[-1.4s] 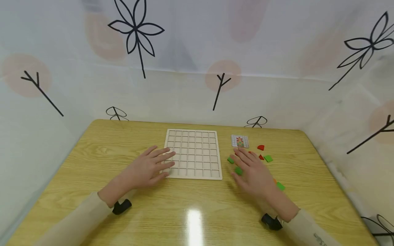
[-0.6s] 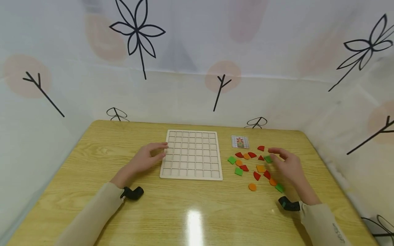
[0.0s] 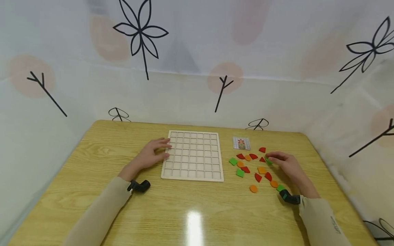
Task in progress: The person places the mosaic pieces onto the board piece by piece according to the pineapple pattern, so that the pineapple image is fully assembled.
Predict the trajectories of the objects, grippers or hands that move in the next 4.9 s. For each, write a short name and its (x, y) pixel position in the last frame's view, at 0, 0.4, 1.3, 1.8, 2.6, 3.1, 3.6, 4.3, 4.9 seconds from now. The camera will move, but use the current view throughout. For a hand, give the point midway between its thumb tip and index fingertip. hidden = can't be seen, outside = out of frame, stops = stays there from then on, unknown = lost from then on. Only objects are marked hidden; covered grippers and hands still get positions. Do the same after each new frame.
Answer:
red triangle tile: (262, 160) (262, 160) (261, 159) (260, 152) (213, 141) (198, 141) stops
left hand: (178, 151) (179, 154) (180, 157) (181, 157) stops
right hand: (276, 156) (274, 158) (270, 158) (268, 152) (221, 141) (206, 140) (204, 142) (204, 142) (209, 139)

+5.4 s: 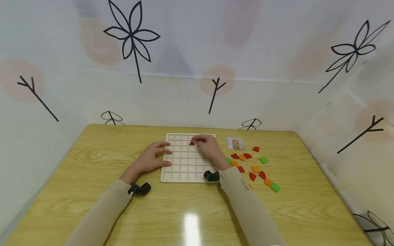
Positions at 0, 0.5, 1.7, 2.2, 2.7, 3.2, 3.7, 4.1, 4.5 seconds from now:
orange square tile: (256, 169) (256, 169) (256, 169) (255, 169) (257, 168) (256, 164) (243, 156) (227, 151) (213, 145)

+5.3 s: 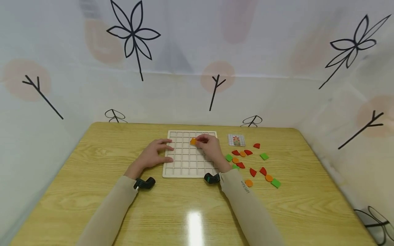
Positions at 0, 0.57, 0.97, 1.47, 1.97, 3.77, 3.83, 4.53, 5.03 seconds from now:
red quarter-circle tile: (257, 146) (257, 146) (257, 146) (257, 146) (257, 146) (254, 143) (252, 143) (222, 138) (202, 142)
right hand: (203, 142) (202, 142) (202, 143) (203, 142) (230, 135) (263, 143) (261, 143) (230, 136) (210, 141)

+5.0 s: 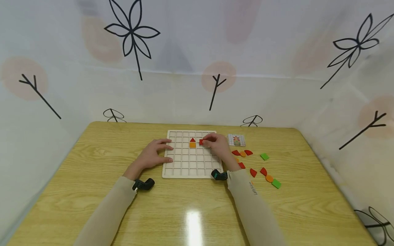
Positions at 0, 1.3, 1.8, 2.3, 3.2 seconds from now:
right hand: (210, 141) (208, 144) (213, 142) (240, 143) (254, 151)

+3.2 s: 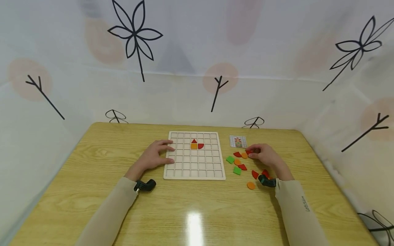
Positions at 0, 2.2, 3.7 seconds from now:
red quarter-circle tile: (249, 152) hidden (188, 145)

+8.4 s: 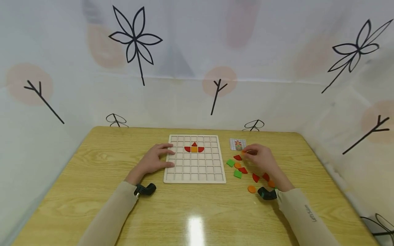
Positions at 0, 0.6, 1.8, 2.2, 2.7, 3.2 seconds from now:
orange round tile: (244, 153) (224, 154) (196, 155) stops
right hand: (251, 154) (231, 155) (203, 157) (202, 158) unknown

